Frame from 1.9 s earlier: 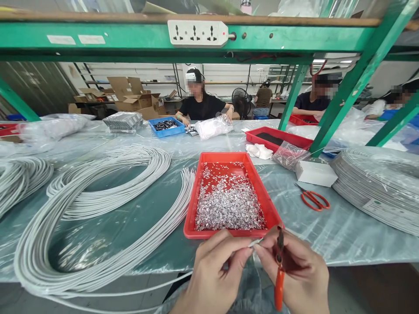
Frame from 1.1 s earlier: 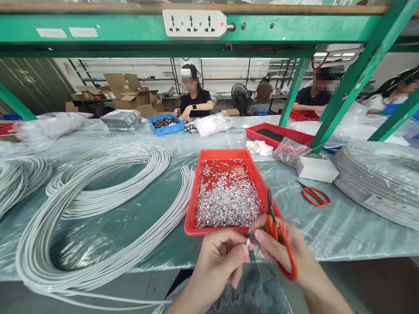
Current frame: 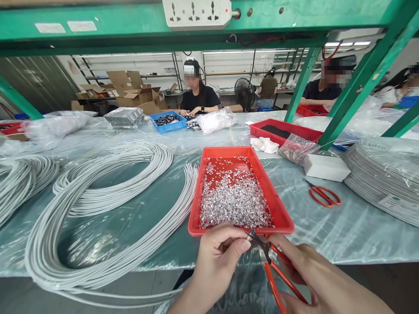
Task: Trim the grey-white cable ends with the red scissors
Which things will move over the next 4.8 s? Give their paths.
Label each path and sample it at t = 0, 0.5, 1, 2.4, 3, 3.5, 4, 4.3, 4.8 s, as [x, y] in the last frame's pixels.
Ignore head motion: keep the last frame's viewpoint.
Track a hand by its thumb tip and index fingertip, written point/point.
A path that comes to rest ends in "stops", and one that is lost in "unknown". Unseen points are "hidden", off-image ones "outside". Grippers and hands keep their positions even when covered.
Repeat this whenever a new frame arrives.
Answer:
red-handled scissors: [274, 269] [265, 244] [263, 250] [255, 249] [274, 221] [270, 211] [277, 228] [264, 256] [263, 257]
grey-white cable: [249, 238] [233, 218] [237, 222] [234, 223] [234, 220] [246, 235] [236, 226] [237, 228] [241, 230]
left hand: [249, 239]/[251, 246] [234, 218]/[233, 225] [238, 222]/[236, 231] [229, 225]/[231, 228] [231, 220]/[231, 226] [246, 237]/[247, 245] [237, 227]/[235, 238] [238, 230]/[238, 238] [242, 232]/[244, 239]
right hand: [280, 288]/[263, 240] [268, 260]/[256, 222] [269, 267]/[255, 233] [266, 284]/[249, 231] [257, 225]/[261, 203] [250, 226]/[251, 195] [272, 245]/[264, 203] [288, 291]/[259, 234] [283, 287]/[257, 236]

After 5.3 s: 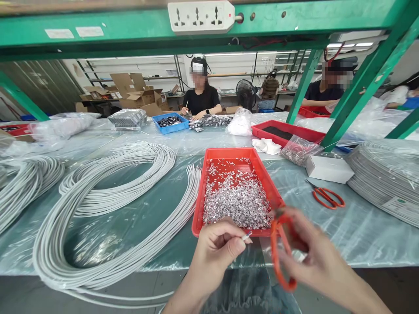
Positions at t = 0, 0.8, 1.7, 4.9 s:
red-handled scissors: [282, 246] [272, 217] [269, 213] hidden
grey-white cable: [245, 237] [245, 228] [253, 240] [236, 247]
left hand: [245, 238]/[247, 243] [237, 232]/[247, 229] [250, 239]/[254, 251] [225, 235]/[237, 254]
right hand: [275, 251]/[270, 218] [250, 233]/[256, 198] [257, 232]/[247, 203] unknown

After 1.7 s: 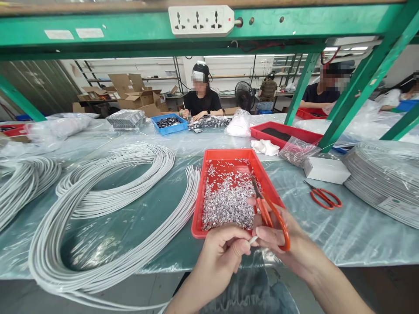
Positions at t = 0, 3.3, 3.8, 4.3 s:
grey-white cable: [253, 240] [236, 248] [238, 258] [242, 246]
left hand: [250, 239]/[254, 251] [226, 235]/[237, 254] [234, 244]/[244, 256] [240, 240]/[246, 252]

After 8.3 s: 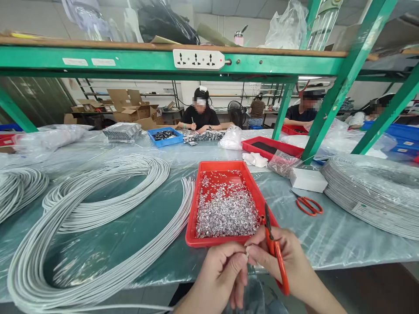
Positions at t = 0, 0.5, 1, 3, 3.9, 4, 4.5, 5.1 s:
red-handled scissors: [275, 249] [275, 242] [275, 245] [276, 257] [274, 262] [275, 262] [273, 261] [278, 239]
grey-white cable: [247, 252] [244, 243] [241, 235] [250, 231] [245, 234] [246, 233] [238, 252] [252, 244]
left hand: [249, 252]/[252, 270] [246, 245]/[244, 254] [238, 235]/[235, 249] [248, 237]/[252, 234] [243, 240]/[248, 241] [245, 240]/[249, 239] [244, 236]/[246, 255] [257, 246]/[250, 251]
right hand: [247, 257]/[249, 253] [244, 245]/[254, 245] [244, 244]/[251, 252] [282, 283]/[268, 238] [283, 284]/[266, 239] [283, 278]/[264, 240] [284, 273]/[260, 240] [252, 237]/[258, 247]

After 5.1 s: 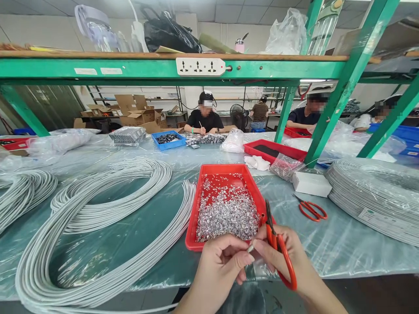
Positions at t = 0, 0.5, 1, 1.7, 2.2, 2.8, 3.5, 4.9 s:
red-handled scissors: [276, 244] [275, 240] [271, 236] [270, 235] [268, 233] [267, 253] [276, 236] [260, 227]
grey-white cable: [250, 249] [246, 244] [244, 241] [243, 238] [242, 236] [233, 230] [232, 239] [233, 231]
left hand: [254, 251]/[249, 256] [247, 247]/[244, 256] [244, 246]/[242, 253] [243, 244]/[242, 251] [239, 240]/[242, 245] [234, 232]/[232, 242] [232, 239]/[233, 246] [231, 233]/[231, 242]
right hand: [250, 242]/[256, 252] [244, 245]/[246, 247] [243, 243]/[248, 250] [243, 242]/[251, 245] [243, 246]/[246, 245] [270, 275]/[257, 226] [263, 247]/[263, 221] [250, 240]/[252, 215]

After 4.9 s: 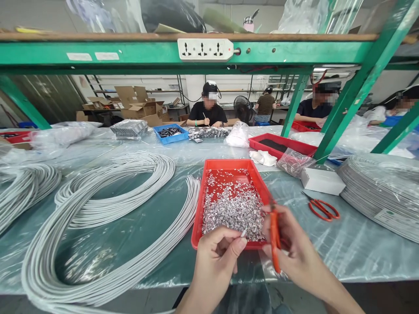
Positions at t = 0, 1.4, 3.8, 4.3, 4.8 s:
red-handled scissors: [274, 231] [279, 239] hidden hidden [298, 262]
grey-white cable: [244, 234] [249, 242] hidden hidden hidden
grey-white cable: hidden hidden [159, 218] [240, 209] [270, 234]
left hand: [243, 236]/[241, 246] [249, 248]/[248, 253] [151, 226]/[155, 230] [235, 218]/[240, 230] [270, 241]/[270, 237]
right hand: [264, 245]/[265, 217] [251, 240]/[251, 243] unknown

